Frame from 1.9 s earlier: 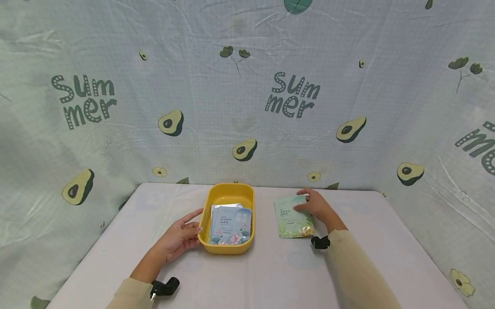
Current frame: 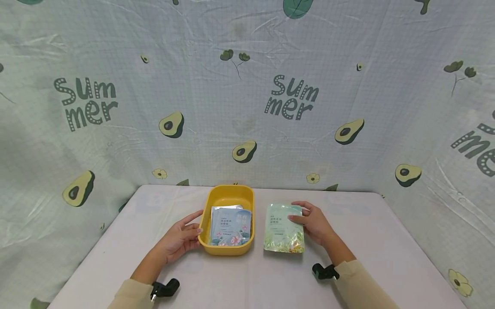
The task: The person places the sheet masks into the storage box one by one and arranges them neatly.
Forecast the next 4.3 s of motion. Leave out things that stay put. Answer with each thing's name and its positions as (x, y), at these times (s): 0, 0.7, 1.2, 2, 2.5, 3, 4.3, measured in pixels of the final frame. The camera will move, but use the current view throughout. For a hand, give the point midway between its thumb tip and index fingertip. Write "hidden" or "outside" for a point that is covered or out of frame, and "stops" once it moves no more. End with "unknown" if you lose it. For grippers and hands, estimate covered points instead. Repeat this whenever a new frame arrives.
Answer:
green sheet mask packet: (284, 228) (279, 233) (269, 231) (258, 228) (248, 224) (242, 223) hidden
right hand: (287, 210) (282, 214) (275, 213) (264, 209) (255, 205) (248, 203) unknown

